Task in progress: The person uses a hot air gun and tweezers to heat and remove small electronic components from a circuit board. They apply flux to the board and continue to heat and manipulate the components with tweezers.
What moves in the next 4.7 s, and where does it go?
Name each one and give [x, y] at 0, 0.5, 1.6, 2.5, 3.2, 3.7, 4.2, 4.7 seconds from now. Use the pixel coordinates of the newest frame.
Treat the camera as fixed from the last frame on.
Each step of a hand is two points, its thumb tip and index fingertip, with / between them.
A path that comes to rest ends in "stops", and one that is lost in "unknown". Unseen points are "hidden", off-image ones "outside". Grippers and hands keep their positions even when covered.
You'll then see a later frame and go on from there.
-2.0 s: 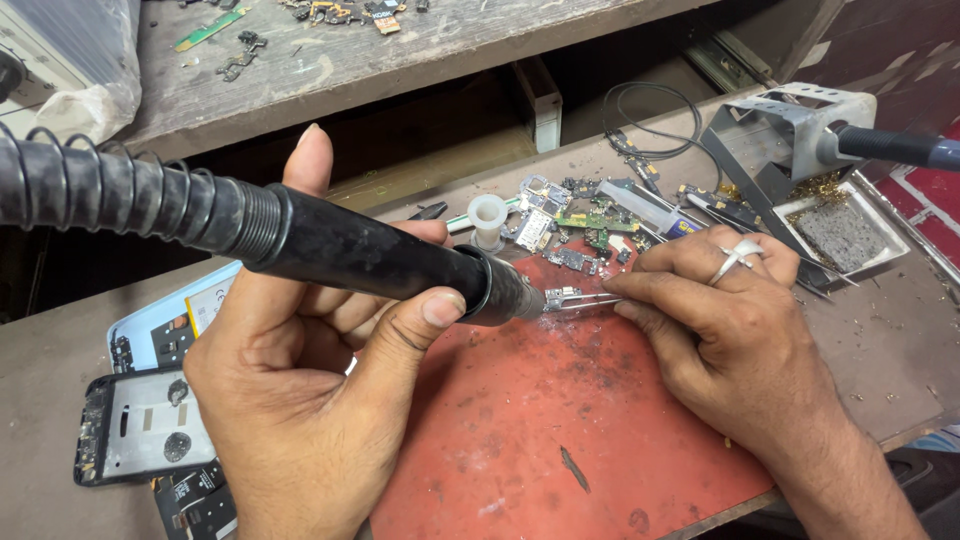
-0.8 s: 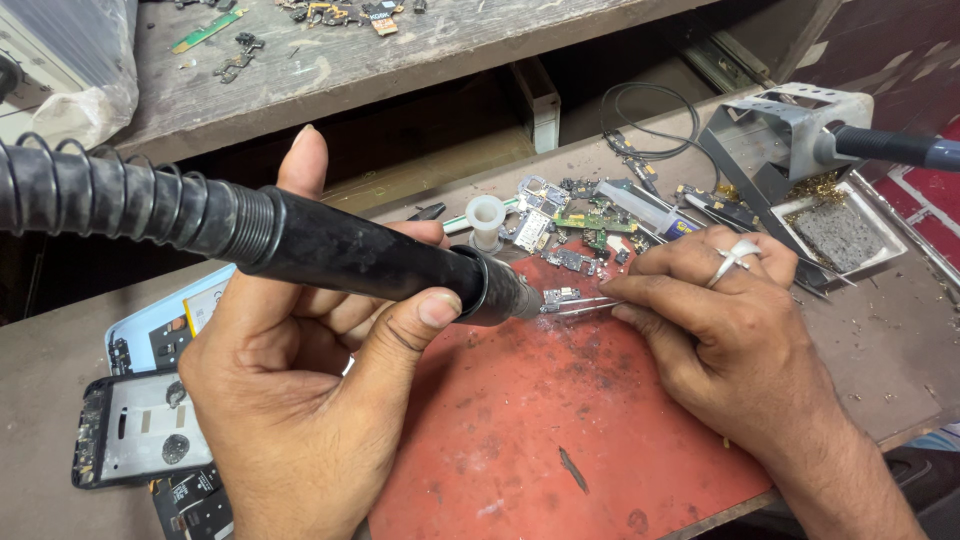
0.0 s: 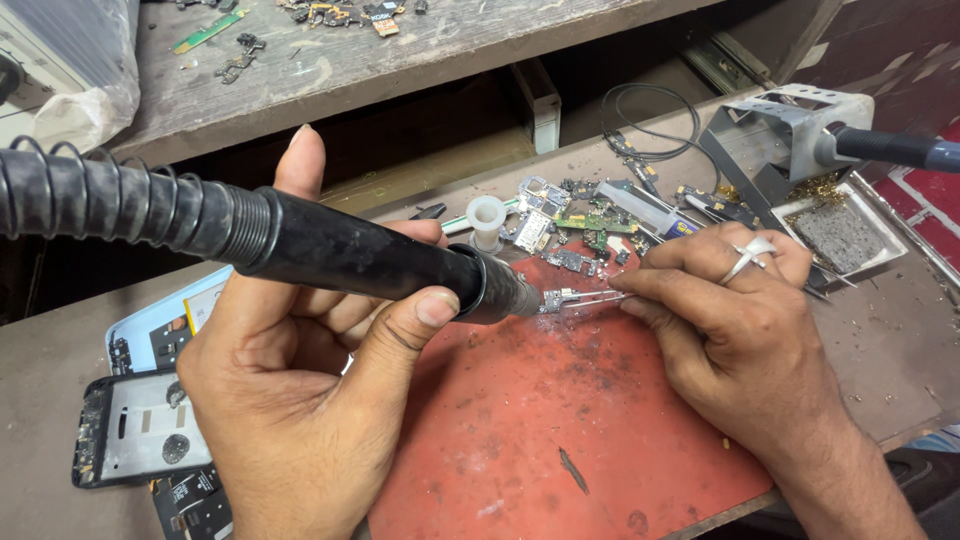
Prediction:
black hot air gun: [367, 260] [380, 264] [393, 268] [385, 265] [384, 262] [378, 261] stops
left hand: [445, 283]/[314, 138] [454, 299]/[322, 158] [462, 301]/[339, 159] [459, 296]/[337, 149] [453, 295]/[327, 149] stops

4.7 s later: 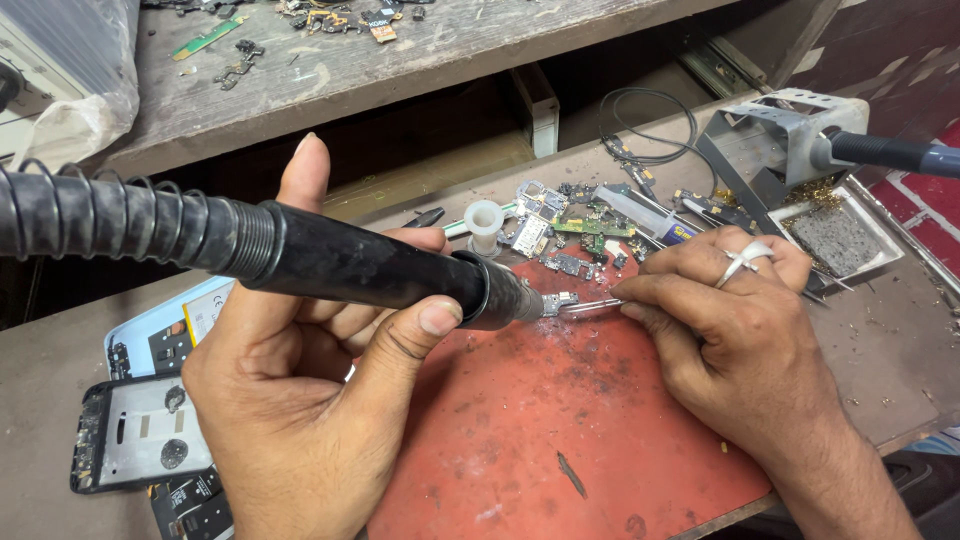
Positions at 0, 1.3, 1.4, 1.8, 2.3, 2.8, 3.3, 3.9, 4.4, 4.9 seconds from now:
black hot air gun: [372, 267] [341, 261] stops
metal tweezers: [607, 303] [628, 279] [627, 280] [631, 277] [631, 277] [626, 277] [624, 280] [632, 276] [625, 276] [622, 282]
left hand: [444, 298]/[319, 159] [424, 294]/[284, 165] [427, 291]/[290, 156] [424, 288]/[276, 151] [425, 292]/[282, 156] [432, 285]/[283, 137] [429, 284]/[281, 139] [422, 290]/[277, 153] [429, 287]/[282, 143] [428, 284]/[281, 145]
right hand: [635, 311]/[630, 300] [647, 286]/[645, 275] [645, 287]/[644, 279] [646, 287]/[645, 272] [645, 287]/[643, 276] [645, 289]/[639, 273] [644, 293]/[639, 275] [651, 286]/[645, 277] [644, 285]/[645, 278] [643, 291]/[641, 280]

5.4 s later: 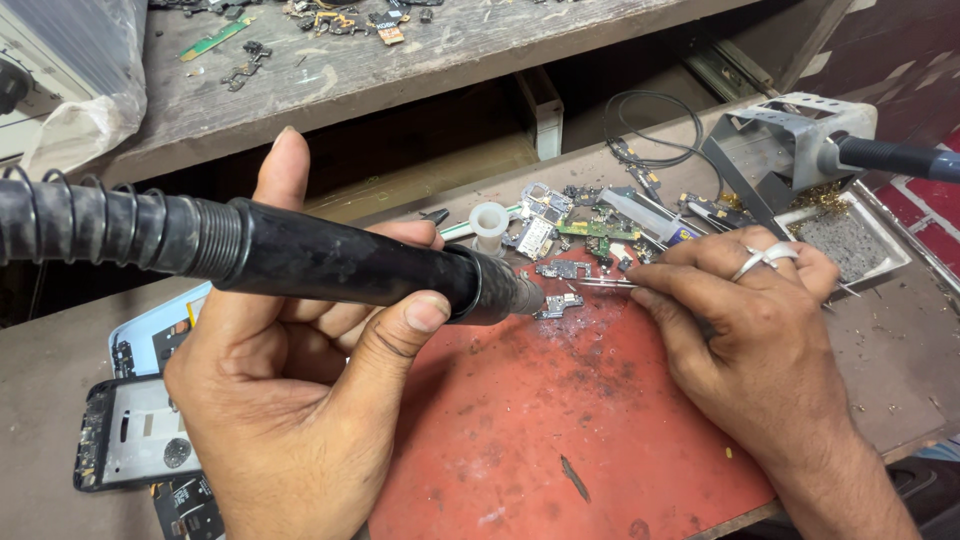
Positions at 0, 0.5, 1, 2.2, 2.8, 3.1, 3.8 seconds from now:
black hot air gun: [351, 264] [355, 267] [366, 271] [354, 262] [338, 264] [346, 262] [370, 253]
metal tweezers: [622, 283] [635, 277] [623, 289] [698, 273] stops
blue-handled soldering iron: [910, 159] [910, 159] [910, 159] [910, 159] [910, 159] [926, 168] outside
left hand: [428, 296]/[286, 157] [438, 289]/[295, 147] [441, 304]/[306, 162] [432, 293]/[291, 149] [417, 274]/[263, 130] [416, 273]/[255, 135] [403, 256]/[373, 210]
right hand: [644, 295]/[642, 281] [655, 285]/[656, 273] [647, 298]/[640, 280] [688, 268]/[707, 266] [883, 193]/outside [896, 143]/[923, 130] outside/[949, 161]

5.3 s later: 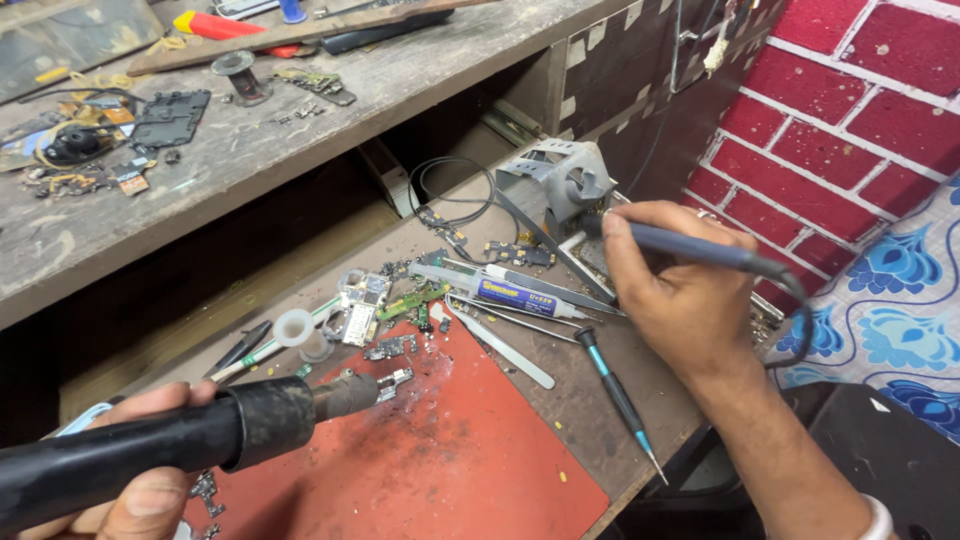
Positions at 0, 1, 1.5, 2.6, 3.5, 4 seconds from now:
black hot air gun: [142, 447] [85, 467] [136, 452] [235, 324] [222, 329] [212, 330]
left hand: [175, 440]/[159, 389] [162, 459]/outside [254, 433]/[132, 391] [310, 330]/[230, 274] [306, 332]/[218, 279] [298, 331]/[210, 279]
right hand: [617, 223]/[619, 215] [610, 225]/[606, 221] [603, 229]/[599, 221] [605, 226]/[604, 213] [613, 221]/[611, 210] [620, 225]/[613, 219]

